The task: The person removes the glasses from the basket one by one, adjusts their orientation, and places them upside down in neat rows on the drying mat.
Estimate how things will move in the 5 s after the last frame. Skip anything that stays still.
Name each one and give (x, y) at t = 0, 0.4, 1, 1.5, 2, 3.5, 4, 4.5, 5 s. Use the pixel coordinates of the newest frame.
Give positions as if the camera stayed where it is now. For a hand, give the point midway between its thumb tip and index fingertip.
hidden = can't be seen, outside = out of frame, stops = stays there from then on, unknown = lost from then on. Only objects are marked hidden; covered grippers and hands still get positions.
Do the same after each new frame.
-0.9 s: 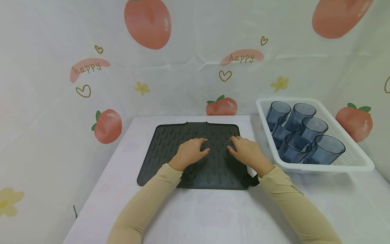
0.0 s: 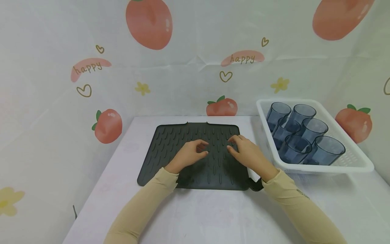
right hand: (227, 145) (229, 141) (243, 130) (268, 120) (293, 116) (324, 126) (323, 128) (326, 130) (330, 132)

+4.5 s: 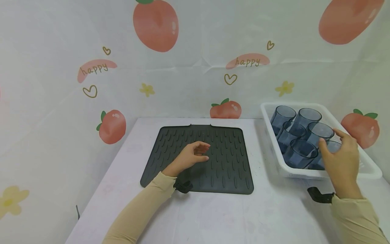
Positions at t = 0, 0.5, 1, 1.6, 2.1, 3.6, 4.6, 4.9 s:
right hand: (332, 134) (336, 136) (337, 137) (334, 139) (333, 141) (329, 145) (333, 145) (337, 142)

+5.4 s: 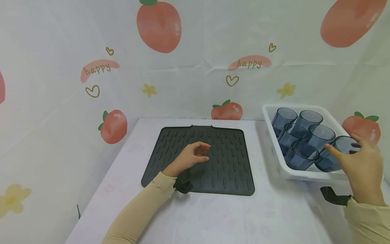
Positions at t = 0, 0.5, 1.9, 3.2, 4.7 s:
blue translucent drinking glass: (338, 153) (343, 149) (344, 135) (297, 136) (255, 140)
left hand: (208, 154) (207, 152) (208, 151) (211, 148) (223, 143)
right hand: (342, 141) (349, 138) (357, 124) (306, 127) (261, 131)

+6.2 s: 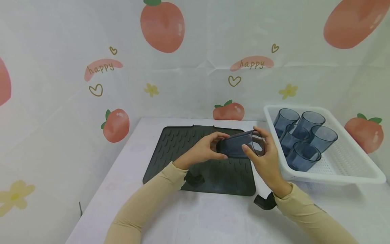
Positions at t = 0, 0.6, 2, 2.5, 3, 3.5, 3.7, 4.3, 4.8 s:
blue translucent drinking glass: (240, 145) (238, 145) (222, 145) (216, 143) (210, 140) (195, 127) (187, 122) (176, 119) (173, 124)
left hand: (227, 147) (227, 148) (217, 134) (212, 132) (207, 129) (193, 116) (186, 111) (176, 109) (171, 114)
right hand: (248, 137) (249, 136) (243, 151) (242, 170) (241, 176) stops

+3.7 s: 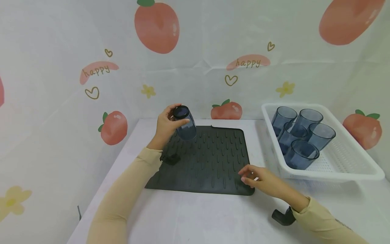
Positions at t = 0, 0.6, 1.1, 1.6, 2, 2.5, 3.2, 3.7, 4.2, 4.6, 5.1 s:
blue translucent drinking glass: (184, 123) (173, 120) (170, 125) stops
left hand: (183, 112) (173, 110) (168, 115) (167, 117) stops
right hand: (239, 179) (241, 178) (239, 178) (240, 178) (239, 180) (238, 180) (238, 180) (237, 180) (239, 175) (247, 166) (266, 151)

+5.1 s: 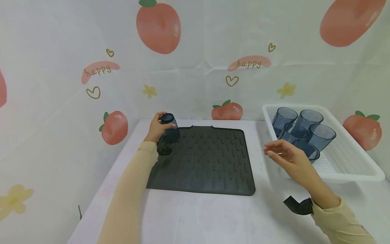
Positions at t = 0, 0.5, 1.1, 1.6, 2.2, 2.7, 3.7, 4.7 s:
right hand: (266, 151) (290, 139) (298, 137) (301, 137) (301, 138) (301, 138) (299, 141) (295, 143)

